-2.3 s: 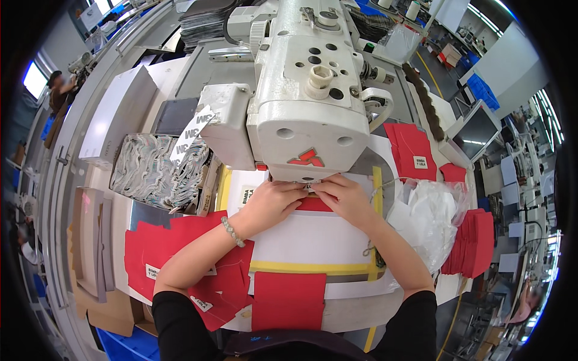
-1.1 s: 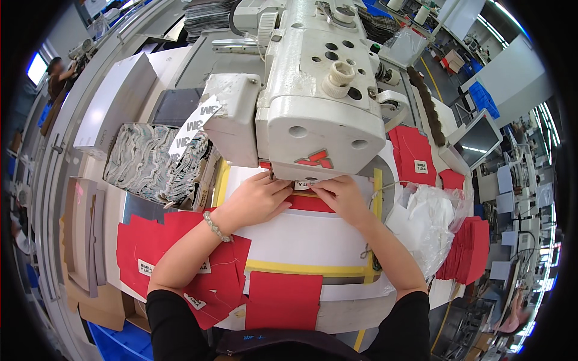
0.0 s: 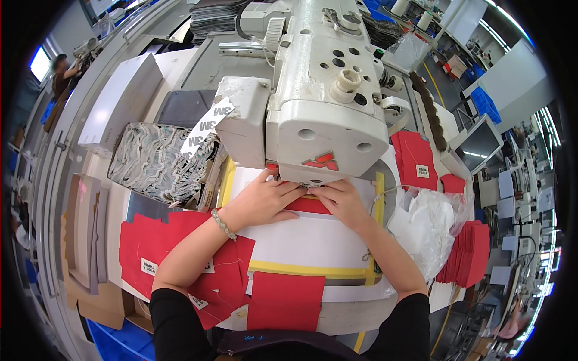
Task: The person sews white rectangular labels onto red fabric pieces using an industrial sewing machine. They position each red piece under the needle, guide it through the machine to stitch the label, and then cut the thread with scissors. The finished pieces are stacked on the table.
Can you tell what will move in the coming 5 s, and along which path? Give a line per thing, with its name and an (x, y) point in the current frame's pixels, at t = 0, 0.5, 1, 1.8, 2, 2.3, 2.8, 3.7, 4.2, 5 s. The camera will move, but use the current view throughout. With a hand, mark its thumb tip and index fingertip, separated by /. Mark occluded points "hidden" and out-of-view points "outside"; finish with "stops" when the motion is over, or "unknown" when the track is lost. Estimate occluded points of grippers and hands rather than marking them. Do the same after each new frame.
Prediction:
left hand: (295, 216)/(303, 189) (289, 209)/(293, 185) (300, 213)/(294, 185) (288, 203)/(289, 187) (287, 200)/(290, 186) (286, 201)/(289, 187) (293, 210)/(302, 192) (294, 217)/(296, 189) (282, 210)/(280, 188) (281, 202)/(284, 187)
right hand: (318, 196)/(314, 191) (319, 198)/(314, 192) (319, 199)/(315, 194) (321, 200)/(314, 194) (313, 203)/(307, 192) (312, 203)/(305, 191) (333, 202)/(326, 194) (328, 207)/(320, 192) (333, 202)/(328, 192) (321, 203)/(309, 192)

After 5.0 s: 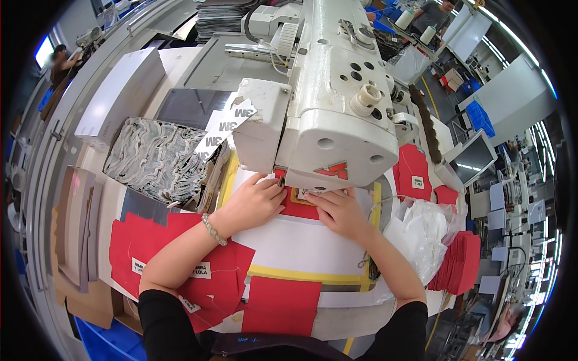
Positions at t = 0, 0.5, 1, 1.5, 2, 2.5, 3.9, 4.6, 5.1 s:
red fabric piece with white label: (303, 199) (305, 199) (303, 199) (300, 197) (298, 191) (299, 188) (297, 197) stops
left hand: (279, 207)/(283, 192) (279, 205)/(285, 190) (274, 204)/(283, 192) (267, 202)/(281, 191) (265, 200)/(278, 186) (271, 203)/(284, 187) (272, 201)/(295, 195) (275, 203)/(279, 195) (281, 204)/(281, 195)
right hand: (319, 210)/(307, 198) (325, 209)/(311, 198) (322, 212)/(308, 199) (321, 209)/(308, 196) (321, 204)/(310, 188) (319, 218)/(315, 195) (314, 218)/(309, 206) stops

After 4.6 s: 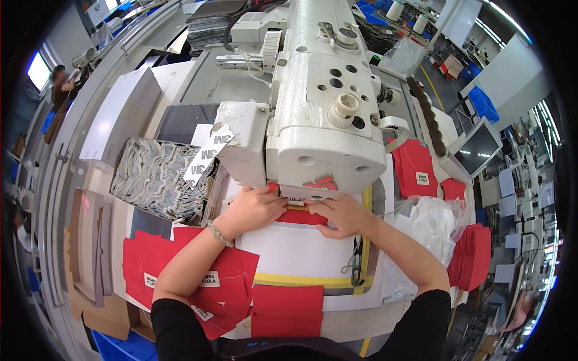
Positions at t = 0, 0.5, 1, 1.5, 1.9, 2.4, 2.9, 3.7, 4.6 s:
red fabric piece with white label: (299, 205) (300, 206) (304, 207) (303, 208) (301, 208) (299, 208) (294, 206) (291, 193) (308, 201)
left hand: (279, 211)/(283, 203) (284, 213)/(284, 203) (286, 216)/(289, 204) (286, 214)/(294, 203) (282, 212)/(289, 204) (282, 210)/(291, 203) (279, 210)/(289, 203) (275, 200)/(281, 195) (268, 218)/(272, 211)
right hand: (319, 227)/(312, 213) (319, 228)/(312, 213) (318, 229)/(312, 214) (318, 229)/(312, 214) (317, 229)/(312, 215) (315, 229)/(310, 214) (311, 229)/(307, 217) (326, 254)/(332, 251) (343, 224)/(341, 218)

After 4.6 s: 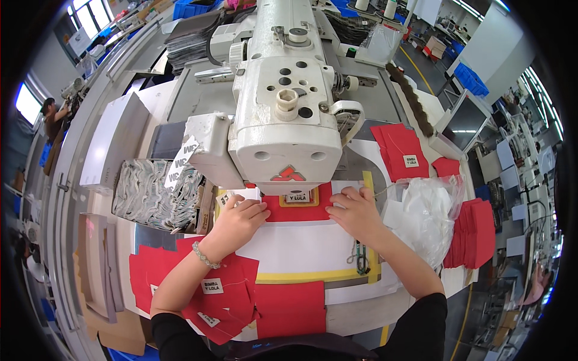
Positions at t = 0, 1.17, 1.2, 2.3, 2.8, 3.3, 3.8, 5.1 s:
red fabric piece with white label: (297, 199) (299, 233) (299, 232) (286, 236) (284, 267) (275, 271) (249, 245) (199, 268)
green-handled thread snips: (361, 255) (362, 242) (362, 242) (371, 242) (339, 227) (299, 225) (334, 223) (377, 239)
left hand: (260, 220)/(264, 212) (270, 264)/(278, 255) (269, 265)/(279, 256) (287, 276)/(295, 270) (288, 311)/(300, 304) (276, 315)/(289, 306) (224, 240)/(225, 234) (175, 288)/(159, 270)
right hand: (335, 217)/(332, 211) (340, 261)/(336, 257) (340, 261)/(337, 256) (382, 252)/(375, 232) (336, 235)/(332, 217) (305, 230)/(298, 220) (329, 228)/(333, 214) (371, 241)/(376, 229)

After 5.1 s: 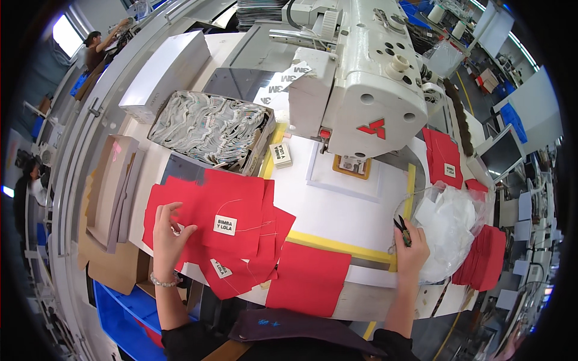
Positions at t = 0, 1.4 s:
green-handled thread snips: (404, 232) (397, 244)
left hand: (193, 230)/(182, 206) (314, 224)/(319, 217)
right hand: (398, 232)/(405, 221) (420, 219)/(421, 218)

